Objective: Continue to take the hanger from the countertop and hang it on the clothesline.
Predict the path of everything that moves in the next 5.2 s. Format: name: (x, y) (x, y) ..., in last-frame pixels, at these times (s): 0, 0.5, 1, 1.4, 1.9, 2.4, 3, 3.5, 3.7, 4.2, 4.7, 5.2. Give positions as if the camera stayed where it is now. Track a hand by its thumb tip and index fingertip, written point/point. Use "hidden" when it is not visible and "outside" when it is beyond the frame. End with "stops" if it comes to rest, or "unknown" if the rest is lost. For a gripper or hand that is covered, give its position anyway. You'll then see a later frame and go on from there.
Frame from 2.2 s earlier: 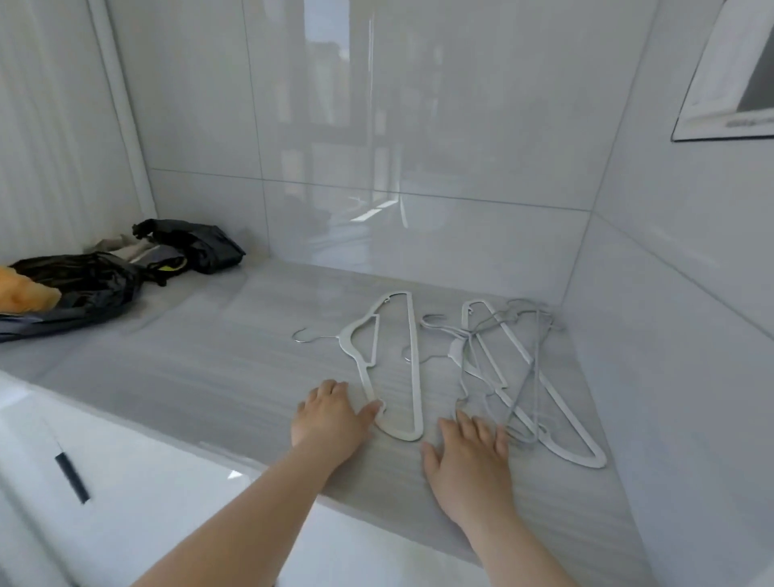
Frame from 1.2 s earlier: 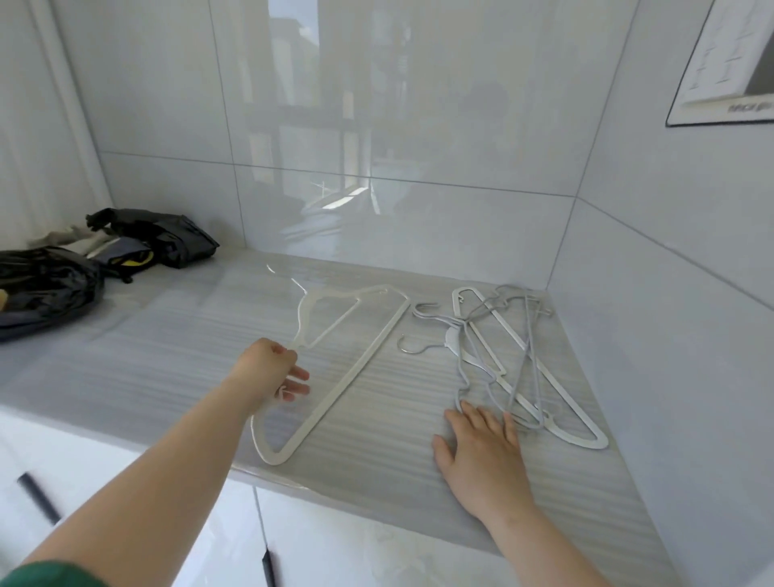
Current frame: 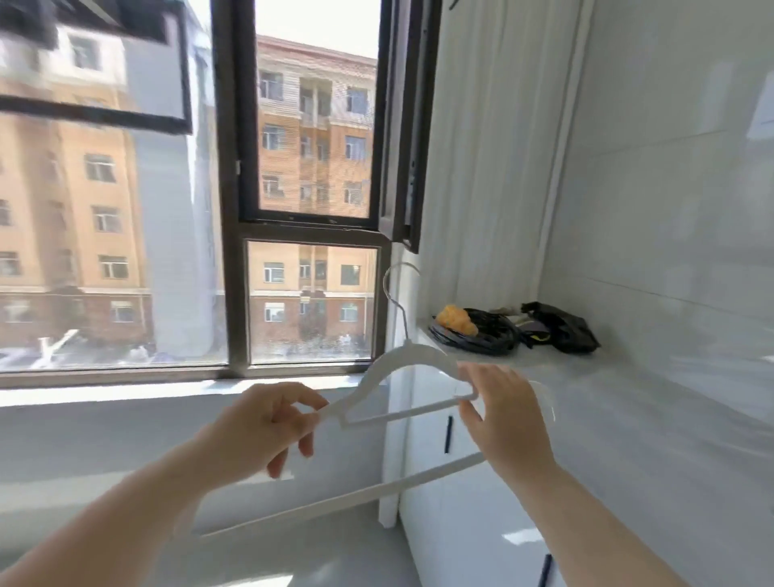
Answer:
white plastic hanger: (393, 424) outside outside outside outside outside outside stops
left hand: (312, 415)/(327, 418) outside unknown
right hand: (464, 426)/(456, 383) (123, 369)/(115, 325) outside outside outside outside (38, 266)/(60, 252) (559, 434)/(558, 433) (742, 556)/(732, 541) outside outside outside

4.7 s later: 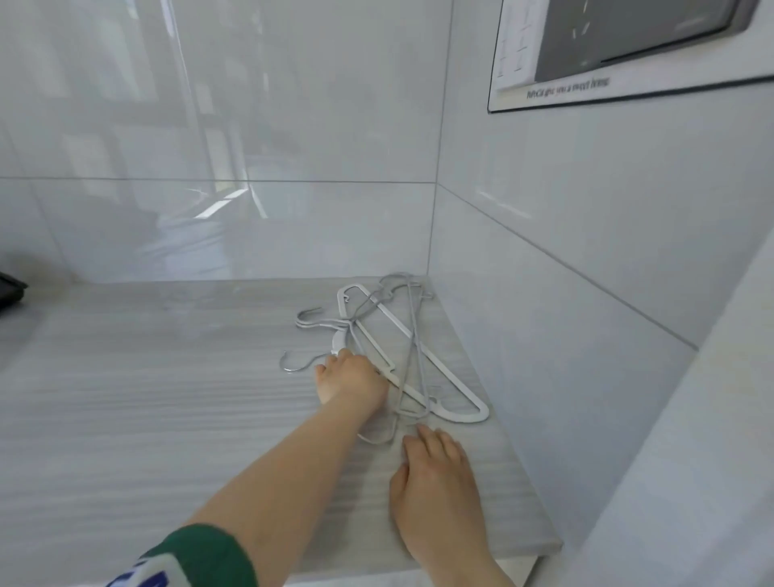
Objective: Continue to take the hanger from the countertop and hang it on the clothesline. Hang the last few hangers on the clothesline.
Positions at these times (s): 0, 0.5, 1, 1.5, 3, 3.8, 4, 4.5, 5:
gray wire hanger: (393, 339) (355, 287) (297, 265) (119, 483) hidden hidden hidden hidden hidden
left hand: (378, 369)/(358, 365) (333, 331)/(340, 338) (196, 353)/(202, 363) unknown
right hand: (392, 518)/(404, 477) (395, 516)/(405, 478) (397, 445)/(386, 409) (232, 316)/(190, 185) unknown

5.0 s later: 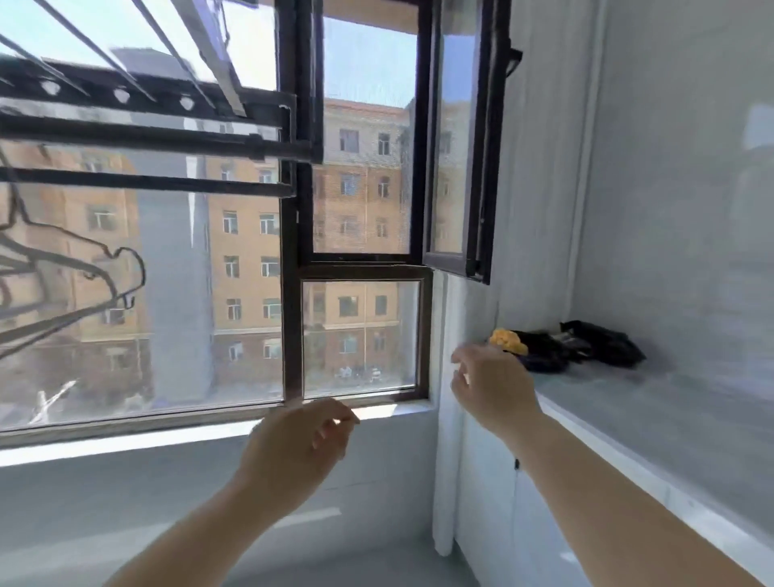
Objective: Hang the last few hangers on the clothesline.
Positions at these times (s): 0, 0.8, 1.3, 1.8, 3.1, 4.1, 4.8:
gray wire hanger: outside outside outside outside (611, 363) (111, 331) (50, 248)
left hand: (351, 417)/(366, 428) (739, 532)/(761, 540) (753, 473)/(749, 460) (761, 476)/(764, 467) (619, 371)/(630, 361) (33, 260)/(86, 228) outside
right hand: (455, 363)/(450, 357) outside outside outside (691, 386)/(689, 372) (203, 256)/(197, 242) (229, 167)/(200, 121)

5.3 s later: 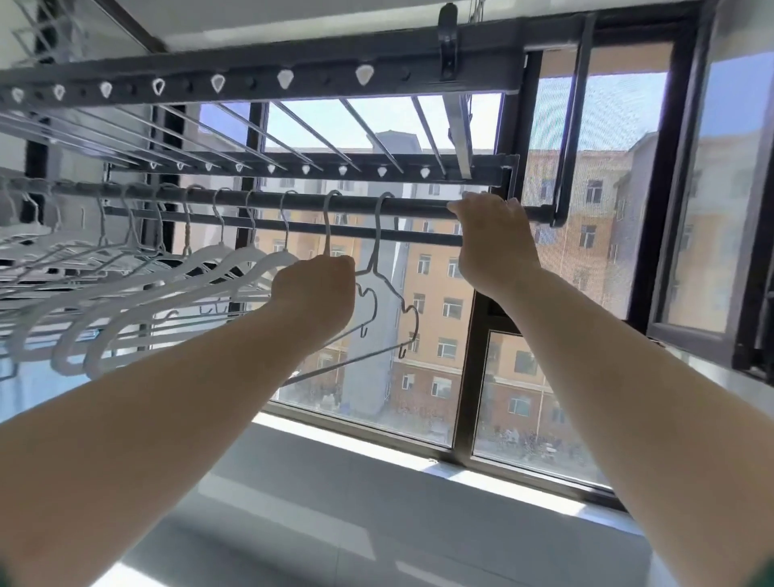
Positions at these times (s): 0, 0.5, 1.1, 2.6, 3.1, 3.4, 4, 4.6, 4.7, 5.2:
white plastic hanger: hidden hidden hidden hidden outside outside (500, 493) (370, 348) (377, 321) (412, 317)
left hand: (320, 283)/(340, 265) (494, 297)/(506, 292) outside outside outside outside (487, 431)/(492, 467) (356, 283)/(354, 310) (367, 260)/(359, 283) (385, 272)/(391, 275)
right hand: (475, 239)/(449, 197) (618, 307)/(582, 271) outside unknown

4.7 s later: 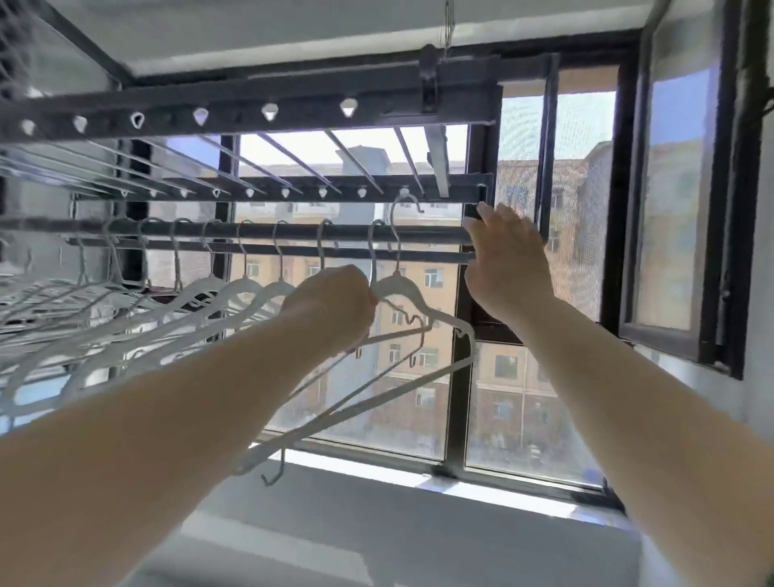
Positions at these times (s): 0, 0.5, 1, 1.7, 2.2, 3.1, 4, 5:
gray wire hanger: (363, 361) (363, 361) (363, 361) (363, 361) (363, 361) (363, 361) (345, 369) (351, 373)
white plastic hanger: (381, 349) (412, 340) (422, 353) (418, 372) (434, 380) (428, 391) (373, 397) (373, 397)
left hand: (368, 290)/(360, 312) (382, 298)/(388, 300) (402, 316)/(394, 329) (384, 410)/(382, 406) (441, 434)/(423, 388) (441, 438)/(412, 383) (291, 442)/(294, 411) (335, 461)/(334, 442)
right hand: (478, 255)/(463, 212) (464, 254)/(450, 218) (456, 264)/(446, 223) (459, 263)/(435, 219) (466, 264)/(435, 218) (464, 262)/(443, 213) (452, 272)/(448, 224) (460, 274)/(456, 225)

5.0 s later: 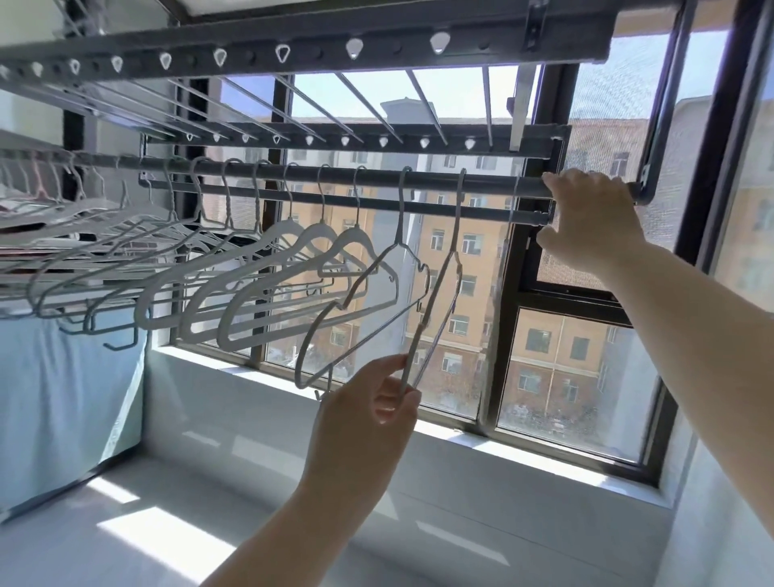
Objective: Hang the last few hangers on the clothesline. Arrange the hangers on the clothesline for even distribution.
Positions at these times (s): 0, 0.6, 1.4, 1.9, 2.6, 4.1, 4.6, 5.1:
gray wire hanger: (375, 303) (375, 303) (384, 303) (371, 299) (356, 316) stops
left hand: (418, 391)/(426, 372) (374, 368)/(354, 333) (347, 356)/(362, 335) (282, 333)/(297, 305) (296, 338)/(291, 304) unknown

